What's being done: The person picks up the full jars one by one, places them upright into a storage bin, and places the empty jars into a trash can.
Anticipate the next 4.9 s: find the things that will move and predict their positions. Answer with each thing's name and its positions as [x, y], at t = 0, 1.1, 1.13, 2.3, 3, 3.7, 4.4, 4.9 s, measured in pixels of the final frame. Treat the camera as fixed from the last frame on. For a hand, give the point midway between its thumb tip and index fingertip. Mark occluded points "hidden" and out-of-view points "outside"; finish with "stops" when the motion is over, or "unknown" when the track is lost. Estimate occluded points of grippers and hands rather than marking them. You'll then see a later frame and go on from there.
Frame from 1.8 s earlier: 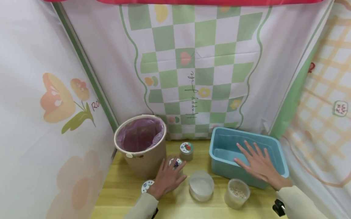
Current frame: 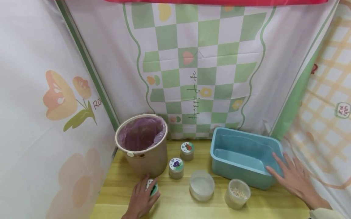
small jar with green fruit label: [152, 189] [151, 189] [151, 189] [194, 160] [224, 142] [238, 144] [238, 150] [236, 151]
left hand: [165, 186] [162, 188] [162, 188] [206, 160] [237, 144] [250, 146] [248, 152] [246, 151]

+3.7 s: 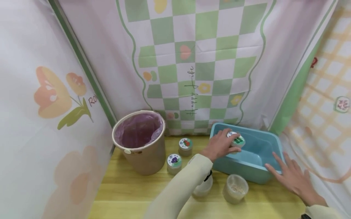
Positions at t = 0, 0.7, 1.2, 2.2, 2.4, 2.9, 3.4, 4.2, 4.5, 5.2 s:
small jar with green fruit label: [236, 142] [236, 148] [235, 148] [219, 153] stops
left hand: [248, 143] [247, 148] [244, 147] [237, 147] [233, 151] [219, 158] [205, 158] [191, 157] [191, 158] [194, 156]
right hand: [278, 157] [276, 157] [278, 158] [277, 157] [277, 158] [278, 157] [278, 157] [278, 157] [278, 158] [280, 167]

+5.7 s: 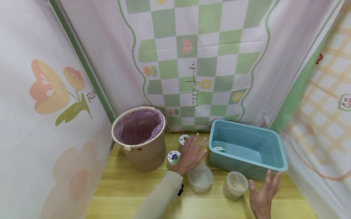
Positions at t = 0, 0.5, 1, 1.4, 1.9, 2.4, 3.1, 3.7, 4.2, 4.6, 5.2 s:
clear jar of pale grains: [235, 186] [235, 186] [235, 186] [235, 186] [236, 187] [251, 179] [259, 153] [261, 146] [256, 149] [254, 152] [256, 153]
left hand: [213, 144] [220, 146] [222, 148] stops
right hand: [268, 176] [252, 179] [244, 182] [239, 182] [241, 183] [253, 176] [265, 144] [265, 136] [262, 142] [263, 146] [258, 143]

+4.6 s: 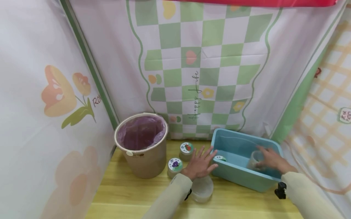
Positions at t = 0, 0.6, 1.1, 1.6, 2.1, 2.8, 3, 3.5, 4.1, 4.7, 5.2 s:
wide empty translucent jar: [202, 189] [202, 189] [202, 189] [202, 189] [202, 189] [202, 189] [202, 189] [202, 189] [198, 185] [195, 177] [184, 161]
right hand: [264, 155] [259, 152] [254, 150] [240, 156] [221, 160] [206, 170] [205, 172] [204, 179] [202, 184] [200, 176] [189, 159]

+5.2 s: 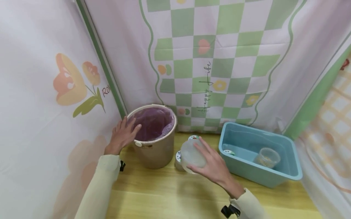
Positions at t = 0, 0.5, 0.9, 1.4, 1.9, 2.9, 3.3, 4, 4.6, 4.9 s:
wide empty translucent jar: [194, 156] [185, 144] [173, 128] [161, 120] hidden hidden hidden hidden hidden hidden
small jar with purple grape label: [179, 160] [179, 160] [179, 160] [179, 160] [179, 160] [179, 160] [179, 160] [181, 161] [184, 157] [186, 148]
right hand: [198, 154] [189, 138] [176, 121] [166, 114] [156, 119] [187, 143] [188, 153] [188, 160] [190, 156] [190, 147]

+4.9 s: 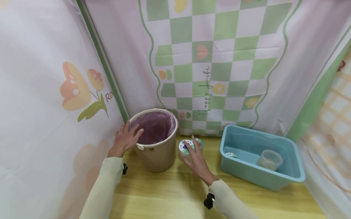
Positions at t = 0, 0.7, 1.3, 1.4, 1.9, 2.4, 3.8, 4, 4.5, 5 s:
small jar with purple grape label: [186, 150] [183, 135] [175, 119] [172, 118] [157, 113] [156, 121] hidden hidden hidden hidden
right hand: [191, 150] [187, 135] [178, 118] [176, 117] [161, 111] [161, 119] [196, 126] [198, 132] [199, 142] [200, 149]

